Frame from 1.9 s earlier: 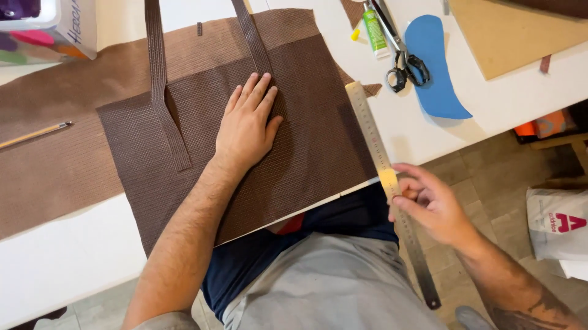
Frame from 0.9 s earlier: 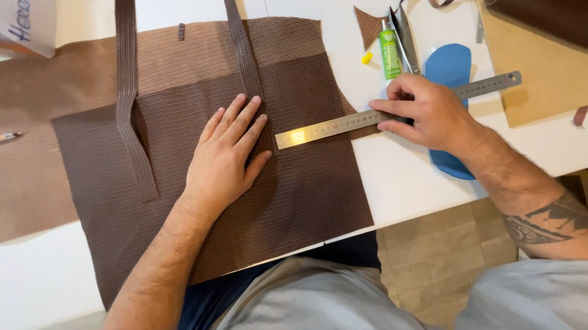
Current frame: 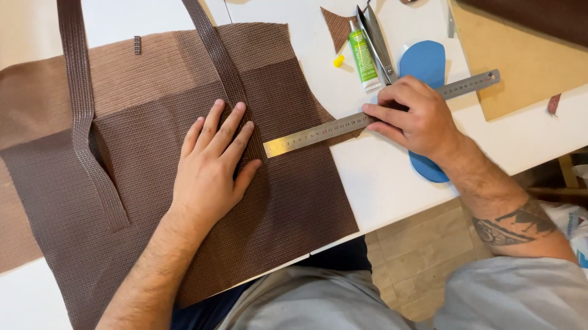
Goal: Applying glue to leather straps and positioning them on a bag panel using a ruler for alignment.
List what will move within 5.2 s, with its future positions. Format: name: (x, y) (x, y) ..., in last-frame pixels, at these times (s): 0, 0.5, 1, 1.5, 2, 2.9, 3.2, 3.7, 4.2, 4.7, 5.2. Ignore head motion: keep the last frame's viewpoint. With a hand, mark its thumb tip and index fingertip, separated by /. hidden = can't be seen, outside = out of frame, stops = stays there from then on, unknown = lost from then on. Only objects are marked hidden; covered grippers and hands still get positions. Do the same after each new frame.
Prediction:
steel ruler: (384, 113) (385, 111) (387, 103) (388, 93) (345, 203) (357, 140) (382, 101) (378, 104) stops
right hand: (366, 125)/(365, 106) (366, 122)/(365, 106) (371, 110)/(370, 92) (382, 99)/(381, 78) (353, 209)/(338, 185) (363, 137)/(349, 129) (372, 106)/(364, 94) (366, 112)/(357, 97) (357, 114)/(346, 106) stops

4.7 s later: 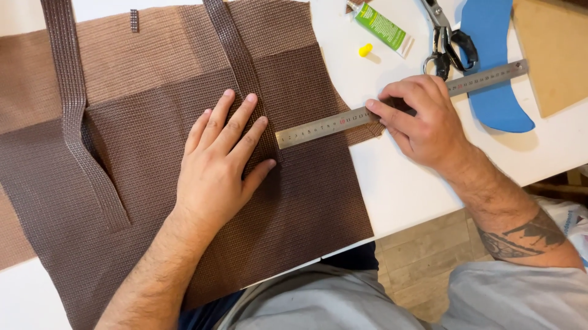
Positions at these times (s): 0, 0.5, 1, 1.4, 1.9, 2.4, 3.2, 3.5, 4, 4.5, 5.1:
brown leather strap: (73, 108) (73, 108) (73, 108) (73, 108) (73, 108) (73, 108) (73, 108) (73, 108) (73, 108) (73, 108) (67, 121)
left hand: (273, 158)/(264, 120) (273, 158)/(264, 119) (273, 158)/(263, 119) (273, 158)/(264, 119) (272, 158)/(263, 120) (273, 159)/(264, 120) (273, 159)/(264, 120) (273, 159)/(265, 120) (272, 159)/(265, 119) (275, 161)/(264, 117) (86, 155)/(79, 150)

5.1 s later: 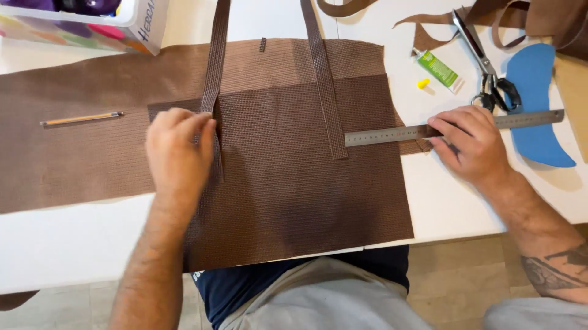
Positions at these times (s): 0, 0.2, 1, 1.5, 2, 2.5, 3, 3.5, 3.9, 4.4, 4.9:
steel ruler: (455, 127) (451, 129) (449, 128) (449, 128) (455, 130) (479, 107) (397, 189) (361, 211) (356, 213) (351, 207) (363, 212)
left hand: (216, 121)/(213, 118) (200, 126)/(201, 102) (219, 155)/(206, 112) (216, 147)/(201, 113) (209, 145)/(201, 123) (329, 137)/(314, 100) (330, 143)/(319, 105) (330, 143)/(320, 106) (327, 145)/(322, 101) (329, 141)/(327, 104) (328, 142)/(326, 92)
right hand: (429, 134)/(429, 123) (409, 131)/(411, 118) (334, 150)/(323, 103) (408, 132)/(413, 93) (431, 143)/(428, 123) (491, 101)/(482, 101) (394, 163)/(398, 134) (354, 184)/(355, 158) (348, 181)/(349, 154) (344, 198)/(349, 161) (354, 211)/(360, 176)

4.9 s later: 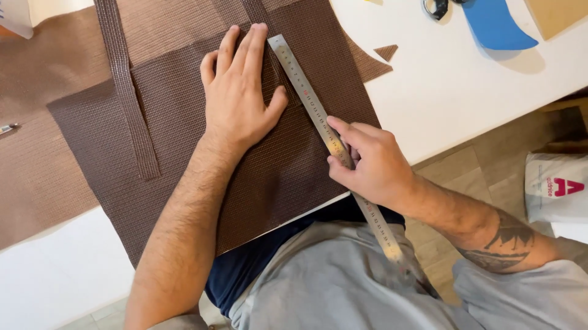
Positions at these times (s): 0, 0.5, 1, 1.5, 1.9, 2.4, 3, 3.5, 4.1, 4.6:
steel ruler: (339, 154) (328, 159) (333, 160) stops
left hand: (281, 89)/(260, 27) (275, 86)/(269, 43) (278, 85)/(265, 41) (278, 85)/(265, 40) (279, 84)/(266, 40) (278, 84)/(266, 41) (277, 85)/(266, 41) (278, 85)/(266, 40) (145, 167)/(132, 147) (161, 172)/(148, 156)
right hand: (331, 157)/(327, 118) (325, 165)/(322, 129) (327, 166)/(323, 131) stops

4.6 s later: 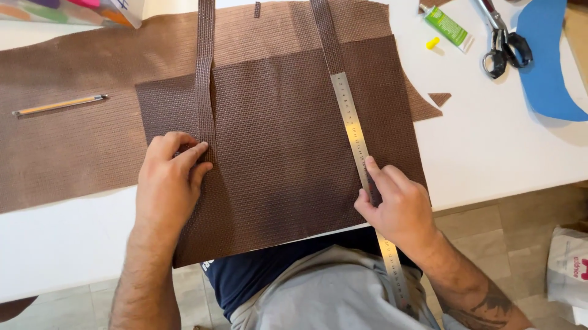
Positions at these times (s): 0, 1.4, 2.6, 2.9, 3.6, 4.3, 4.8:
brown leather strap: (333, 53) (333, 53) (332, 42) (333, 44) (334, 44) stops
left hand: (211, 162)/(204, 146) (215, 157)/(209, 143) (313, 72)/(322, 54) (312, 73)/(322, 56) (314, 75)/(328, 52) (338, 115)/(334, 39) (338, 116)/(334, 40)

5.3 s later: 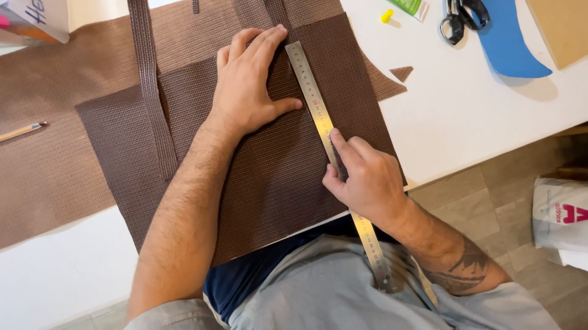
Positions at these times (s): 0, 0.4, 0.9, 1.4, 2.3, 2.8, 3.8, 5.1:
steel ruler: (339, 165) (338, 166) (337, 164) (344, 178) (358, 168) (345, 168) (341, 162) (346, 172)
left hand: (301, 109)/(283, 30) (301, 109)/(282, 31) (301, 110)/(281, 30) (299, 110)/(283, 32) (314, 89)/(288, 29) (304, 102)/(287, 30) (309, 113)/(286, 31) (149, 165)/(140, 137)
right hand: (333, 166)/(333, 131) (332, 165)/(331, 131) (331, 166)/(331, 132) (340, 181)/(339, 148) (353, 170)/(355, 136) (340, 167)/(340, 133) (336, 165)/(335, 131) (337, 168)/(335, 136)

